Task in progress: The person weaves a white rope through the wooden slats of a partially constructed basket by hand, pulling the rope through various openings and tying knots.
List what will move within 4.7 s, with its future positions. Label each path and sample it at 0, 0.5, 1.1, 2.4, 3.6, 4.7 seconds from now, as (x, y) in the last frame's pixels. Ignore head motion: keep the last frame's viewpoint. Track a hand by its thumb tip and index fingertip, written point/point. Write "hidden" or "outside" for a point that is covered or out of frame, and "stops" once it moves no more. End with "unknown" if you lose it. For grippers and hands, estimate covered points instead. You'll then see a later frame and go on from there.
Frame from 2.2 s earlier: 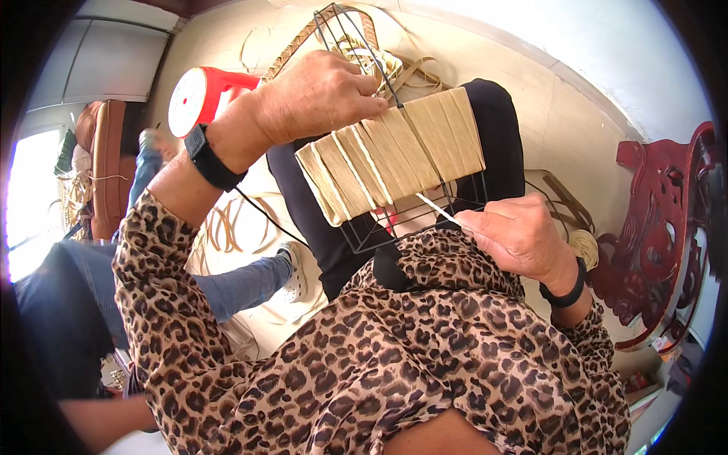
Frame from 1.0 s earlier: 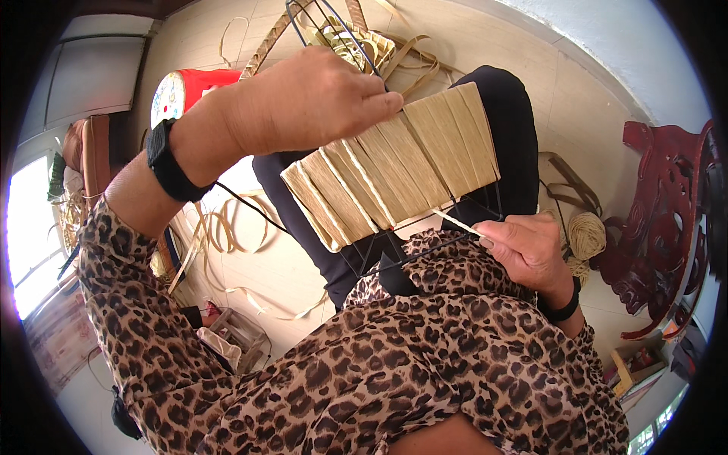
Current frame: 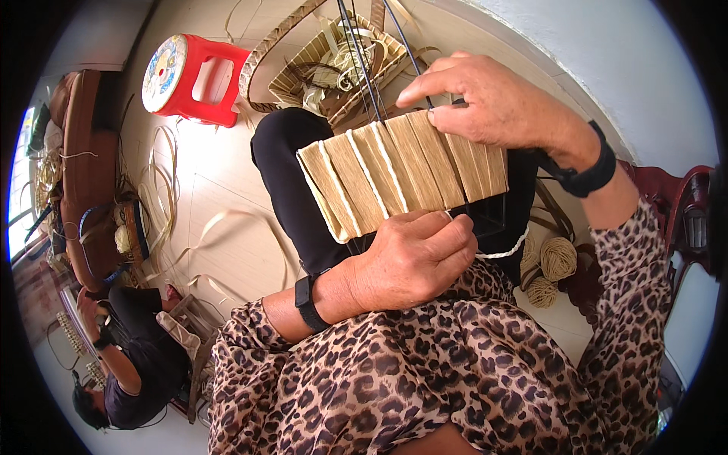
wire basket frame wrapped in tan strips: (404, 168) (418, 190) (424, 192) (435, 187) (426, 185) (426, 184)
white rope: (466, 237) (477, 250) (482, 249) (493, 245) (488, 241) (483, 240)
left hand: (454, 252)/(470, 231) (477, 270)/(489, 255) (485, 269)/(495, 255) (494, 271)/(502, 258) (494, 271)/(495, 258) (493, 263)/(497, 253)
right hand: (444, 104)/(418, 86) (446, 124)/(448, 134) (445, 128)/(464, 130) (472, 125)/(494, 117) (442, 123)/(450, 130) (441, 125)/(441, 132)

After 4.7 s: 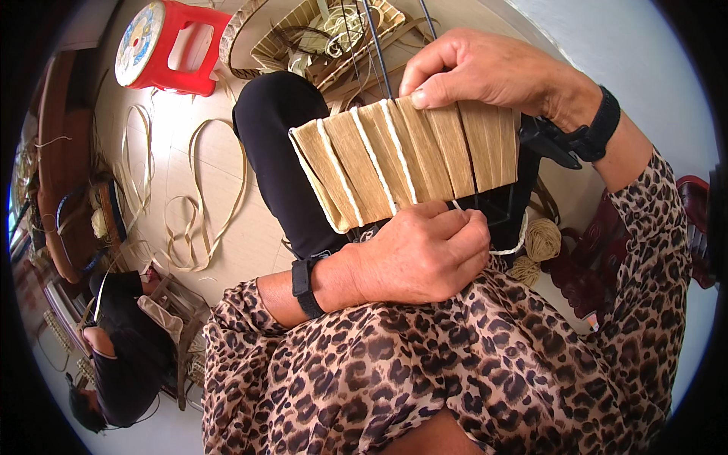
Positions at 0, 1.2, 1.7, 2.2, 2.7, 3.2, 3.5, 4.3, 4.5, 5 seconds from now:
wire basket frame wrapped in tan strips: (406, 157) (426, 126) (426, 126) (420, 126) (414, 129) (418, 134) (429, 143) (410, 141) (405, 139) (400, 138)
white rope: (463, 216) (464, 223) (435, 212) (451, 208) (446, 209) (456, 212) (463, 217) (464, 215) stops
left hand: (472, 240)/(477, 231) (440, 224)/(466, 203) (406, 157)/(425, 101) (417, 159)/(421, 100) (377, 73)/(389, 62) (389, 79)/(406, 70) (394, 93)/(415, 83) (412, 80)/(407, 73) (410, 79)/(401, 72) (407, 72)/(398, 66)
right hand: (424, 95)/(423, 102) (478, 236)/(495, 222) (457, 222)/(463, 225) (475, 218)/(481, 222) (468, 222)/(471, 223) (478, 226)/(481, 226) (483, 229)/(485, 229) (488, 228)/(488, 227) (489, 220)/(489, 217) (486, 227)/(486, 219)

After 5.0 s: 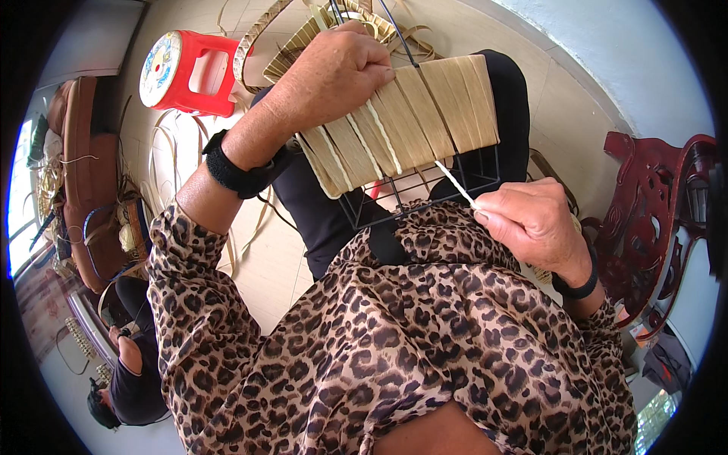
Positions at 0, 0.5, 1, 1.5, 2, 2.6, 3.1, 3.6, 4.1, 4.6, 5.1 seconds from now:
wire basket frame wrapped in tan strips: (397, 125) (406, 127) (408, 124) (409, 119) (406, 120) (407, 125) (409, 129) (410, 129) (413, 128) (408, 123) (404, 117)
white rope: (462, 191) (449, 204) (457, 189) (452, 195) (441, 208) (444, 214) (445, 218) (446, 217) (432, 191) (434, 182) (444, 175)
left hand: (397, 62)/(389, 58) (403, 65)/(396, 60) (404, 64)/(399, 58) (414, 170)/(416, 149) (424, 197)/(439, 177) (427, 205)/(444, 184) (423, 216)/(440, 190) (435, 202)/(439, 196) (437, 211)/(440, 206) (441, 209)/(451, 194) (454, 197)/(461, 186)
right hand: (488, 206)/(487, 199) (478, 213)/(485, 210) (487, 194)/(486, 191) (482, 201)/(479, 196) (469, 156)/(478, 143) (467, 159)/(484, 131) (471, 161)/(486, 135) (461, 162)/(484, 130) (460, 165)/(482, 136) (473, 155)/(487, 132) (473, 196)/(477, 184)

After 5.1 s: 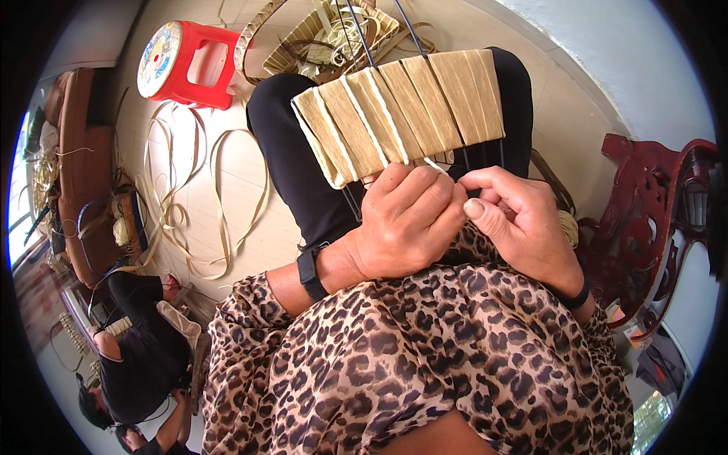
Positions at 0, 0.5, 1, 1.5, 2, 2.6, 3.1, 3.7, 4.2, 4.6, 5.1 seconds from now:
white rope: (441, 173) (470, 152) (458, 126) (428, 97) (411, 78) (401, 73) (392, 72) (387, 78) (424, 55) (407, 58) (404, 59)
left hand: (452, 197)/(460, 185) (373, 99)/(375, 74) (371, 62)/(367, 54) (376, 55)/(379, 58) (376, 60)/(383, 60) (375, 64)/(381, 64) (369, 64)/(375, 66) (401, 56)/(383, 48) (380, 57)/(381, 48) (388, 55)/(385, 59) (397, 56)/(393, 62)
right hand: (473, 195)/(477, 184) (495, 145)/(503, 145) (487, 103)/(499, 98) (433, 59)/(449, 54) (400, 67)/(417, 60) (385, 69)/(404, 60) (376, 65)/(388, 54) (386, 57)/(377, 55) (424, 42)/(403, 16) (442, 86)/(437, 65) (446, 71)/(439, 54)

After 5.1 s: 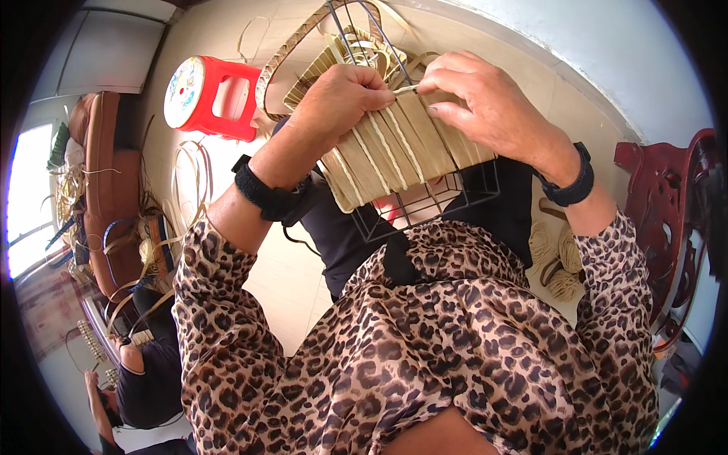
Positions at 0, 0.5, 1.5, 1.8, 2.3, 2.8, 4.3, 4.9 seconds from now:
wire basket frame wrapped in tan strips: (405, 139) (407, 141) (408, 143) (409, 144) (407, 143) (407, 142) (400, 144) (387, 135)
white rope: (407, 89) (422, 93) (419, 84) (415, 75) (386, 86) (381, 87) (450, 95) (455, 86)
left hand: (401, 86)/(399, 92) (404, 90)/(404, 98) (412, 85)/(409, 86) (412, 86)/(408, 88) (388, 74)/(388, 84) (386, 80)/(387, 72) (385, 92)/(379, 98) (371, 85)/(372, 94)
right hand: (446, 96)/(438, 80) (451, 92)/(442, 75) (442, 74)/(450, 71) (437, 60)/(433, 57) (379, 78)/(389, 74) (382, 80)/(387, 75) (555, 86)/(534, 60) (527, 111)/(527, 102)

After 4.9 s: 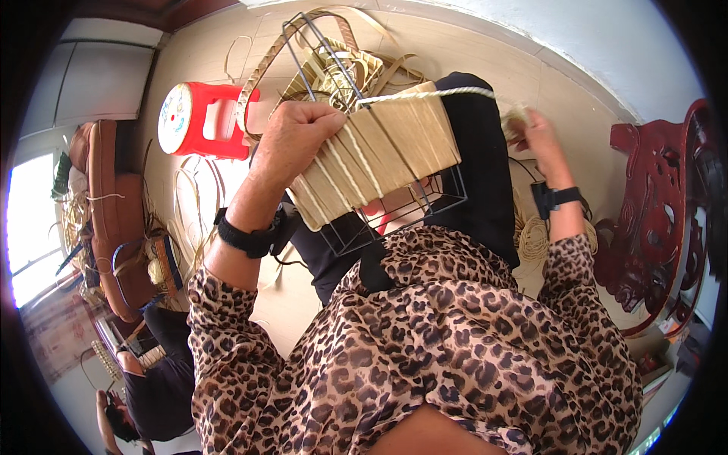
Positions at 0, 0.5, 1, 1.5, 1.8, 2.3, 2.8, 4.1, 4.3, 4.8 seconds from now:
white rope: (438, 93) (299, 45) (313, 71) (320, 58) (329, 63) (347, 73) (348, 78) (600, 279) (587, 243) (493, 225)
left hand: (350, 105)/(353, 112) (359, 110)/(358, 113) (362, 113)/(360, 107) (364, 114)/(357, 106) (368, 117)/(370, 121) (365, 112)/(363, 122) (366, 112)/(374, 119) (374, 115)/(382, 119) (373, 116)/(383, 124) (372, 119)/(377, 124)
right hand: (516, 110)/(517, 100) (374, 29)/(369, 12) (354, 118)/(370, 109) (356, 127)/(362, 121) (355, 130)/(354, 123) (413, 89)/(406, 76) (420, 224)/(412, 203) (551, 263)/(560, 245) (569, 223)/(580, 219) (403, 205)/(423, 193)

